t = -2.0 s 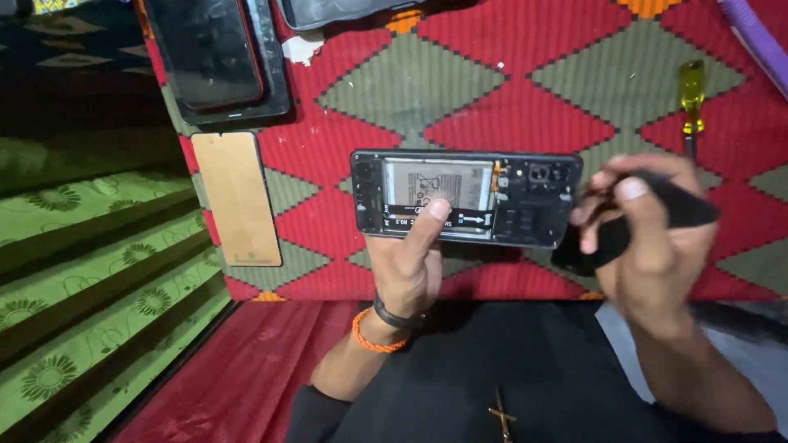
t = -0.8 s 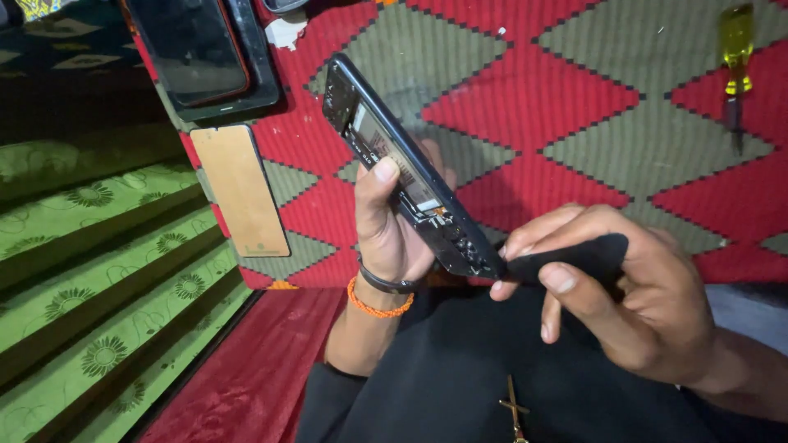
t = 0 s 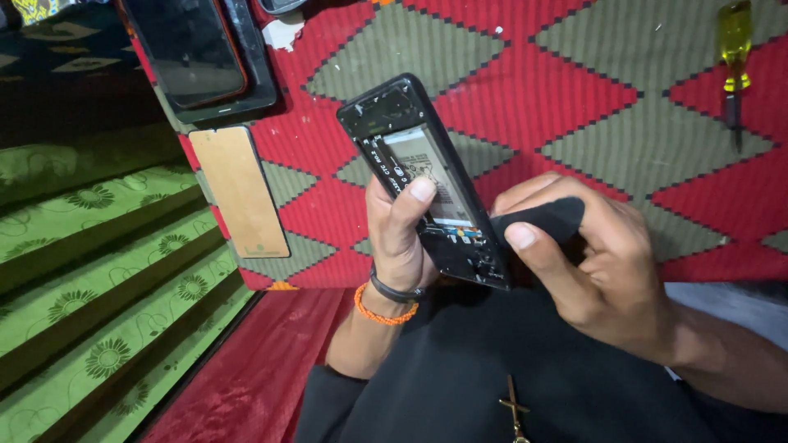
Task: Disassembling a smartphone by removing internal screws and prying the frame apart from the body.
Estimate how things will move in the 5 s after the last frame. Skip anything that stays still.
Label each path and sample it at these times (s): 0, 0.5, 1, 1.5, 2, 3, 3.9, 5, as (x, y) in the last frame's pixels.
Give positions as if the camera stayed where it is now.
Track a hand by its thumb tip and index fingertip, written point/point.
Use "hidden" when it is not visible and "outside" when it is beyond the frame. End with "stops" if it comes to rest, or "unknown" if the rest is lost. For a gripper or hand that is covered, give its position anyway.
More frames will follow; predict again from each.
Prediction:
smartphone body with battery and blue circuit board: (428, 187) (426, 192) (426, 199) (451, 213) (462, 222) (486, 170) (482, 178) (491, 167)
black phone midframe: (428, 187) (426, 192) (426, 199) (451, 213) (462, 222) (486, 170) (479, 192) (598, 195)
black plastic pry tool: (548, 224) (549, 224) (542, 213) (556, 194) (559, 182) (579, 138) (602, 128) (703, 177)
left hand: (428, 181)/(433, 148) (425, 188)/(427, 150) (428, 194)/(431, 166) (456, 209)/(459, 183) (466, 216)/(464, 191) (448, 147)/(433, 102) (432, 158)/(440, 117) (527, 187)/(442, 109)
right hand: (518, 226)/(509, 222) (524, 227)/(510, 226) (515, 211)/(501, 208) (528, 189)/(517, 183) (532, 179)/(524, 179) (559, 112)/(563, 108) (576, 124)/(572, 106) (658, 162)/(668, 109)

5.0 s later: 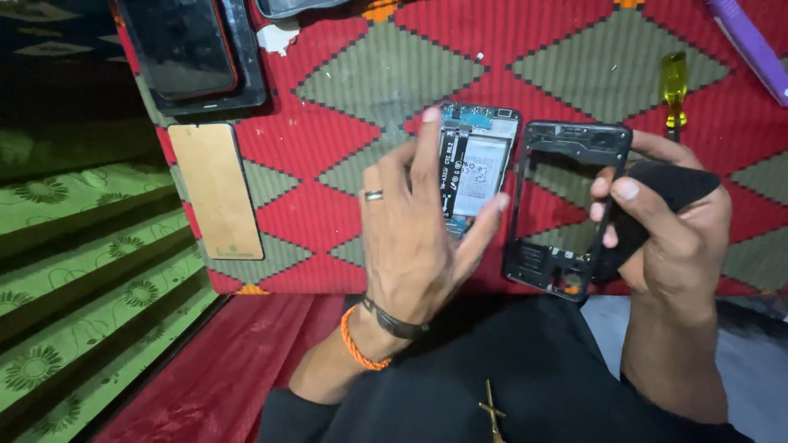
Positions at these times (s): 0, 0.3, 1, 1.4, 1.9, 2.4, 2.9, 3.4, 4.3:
smartphone body with battery and blue circuit board: (474, 178) (475, 174) (385, 194) (394, 204) (388, 203) (335, 191) (300, 178) (294, 181) (298, 190)
black phone midframe: (565, 212) (583, 214) (590, 231) (598, 231) (600, 230) (604, 231) (605, 228) (603, 225) (520, 210)
black plastic pry tool: (653, 199) (667, 197) (663, 207) (670, 201) (671, 201) (673, 203) (674, 199) (672, 199) (605, 205)
left hand: (505, 199)/(433, 122) (495, 211)/(440, 125) (383, 215)/(434, 172) (377, 251)/(420, 240) (409, 240)/(348, 198) (322, 255)/(300, 199) (328, 213)/(287, 174) (330, 206)/(275, 175) (459, 198)/(511, 157)
right hand: (616, 184)/(624, 140) (640, 182)/(641, 138) (650, 199)/(653, 151) (654, 200)/(654, 150) (660, 200)/(659, 151) (661, 201)/(660, 154) (667, 201)/(666, 151) (662, 202)/(657, 155) (578, 176)/(588, 131)

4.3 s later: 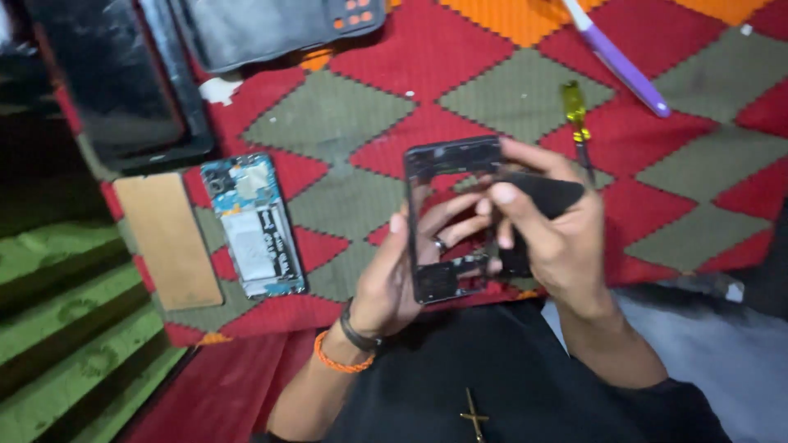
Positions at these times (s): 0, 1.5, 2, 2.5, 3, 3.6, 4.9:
black phone midframe: (456, 221) (421, 214) (403, 210) (417, 171) (416, 129) (425, 171) (422, 203)
black plastic pry tool: (529, 209) hidden hidden (678, 170) stops
blue-handled screwdriver: hidden hidden hidden hidden (692, 42) (551, 109) hidden
left hand: (398, 216)/(440, 175) (463, 237)/(377, 158) (437, 228)/(368, 154) (465, 200)/(405, 99) (463, 163)/(431, 57) (464, 210)/(457, 107) (440, 176)/(455, 152)

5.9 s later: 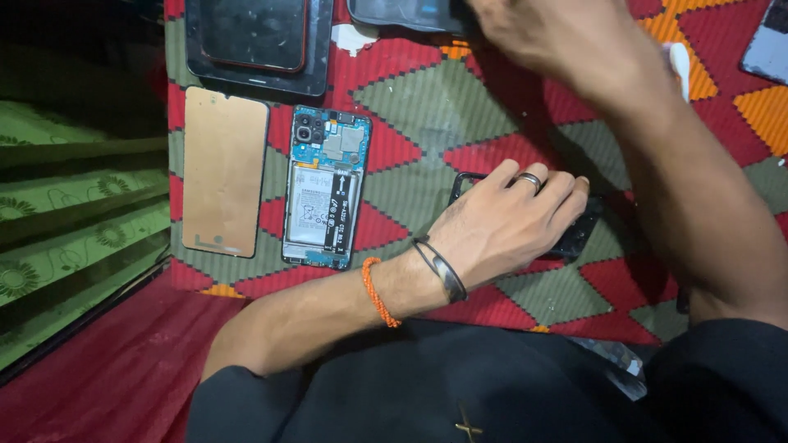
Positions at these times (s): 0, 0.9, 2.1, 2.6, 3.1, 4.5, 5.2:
black phone midframe: (523, 215) (535, 235) (507, 192) (503, 185) (492, 186) stops
blue-handled screwdriver: hidden hidden (733, 226) (676, 194) (639, 186) (627, 184) (661, 188)
dark phone case: (425, 9) hidden (532, 184) stops
left hand: (553, 195)/(576, 178) (536, 275)/(598, 193) (519, 235)/(566, 144) (515, 201)/(552, 143) (509, 232)/(543, 144) stops

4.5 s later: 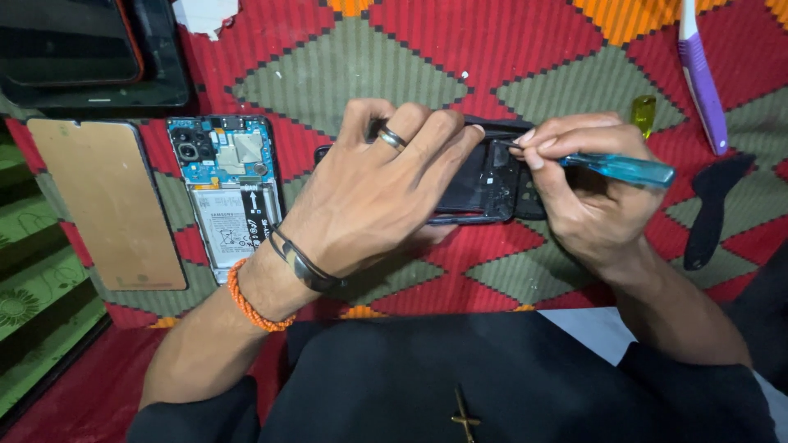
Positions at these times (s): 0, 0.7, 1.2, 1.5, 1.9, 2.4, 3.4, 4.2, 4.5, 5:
blue-handled screwdriver: (585, 162) (626, 167) (618, 163) (615, 164) (615, 164) (614, 165) (620, 166) (621, 166) (617, 168) (604, 179)
left hand: (456, 228)/(468, 123) (454, 229)/(471, 125) (456, 225)/(487, 122) (456, 225)/(486, 122) (460, 200)/(485, 124) (471, 182)/(484, 124) (454, 152)/(487, 126) (450, 146)/(485, 124) (455, 150)/(486, 124) (461, 157)/(483, 125)
right hand: (528, 149)/(550, 150) (563, 141)/(583, 147) (559, 141)/(578, 145) (561, 143)/(578, 144) (558, 141)/(578, 143) (557, 143)/(577, 145) (560, 144)/(581, 145) (563, 141)/(585, 146) (558, 145)/(580, 146) (544, 157)/(555, 158)

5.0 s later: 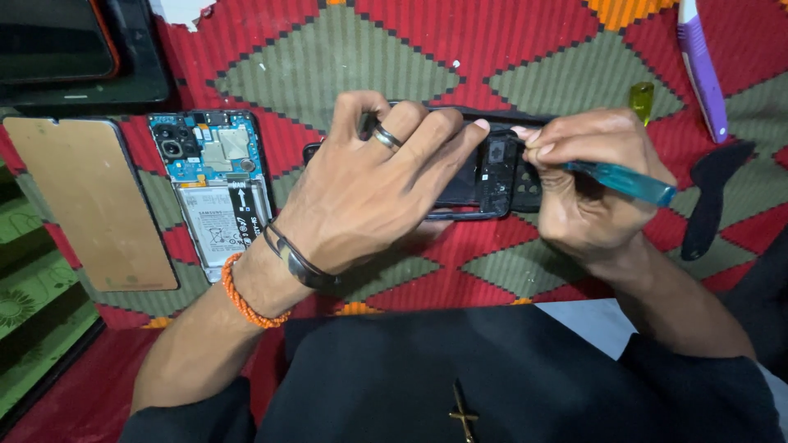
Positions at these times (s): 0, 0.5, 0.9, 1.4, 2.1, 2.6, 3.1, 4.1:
blue-handled screwdriver: (597, 171) (603, 187) (578, 190) stops
left hand: (451, 151)/(473, 117) (451, 221)/(475, 116) (455, 220)/(472, 116) (453, 230)/(470, 116) (451, 227)/(473, 120) (450, 222)/(473, 118) (458, 223)/(472, 118) (456, 225)/(474, 120)
right hand: (536, 150)/(548, 151) (543, 175)/(557, 172) (520, 181)/(533, 177) (519, 178)/(538, 177) (520, 185)/(533, 182) stops

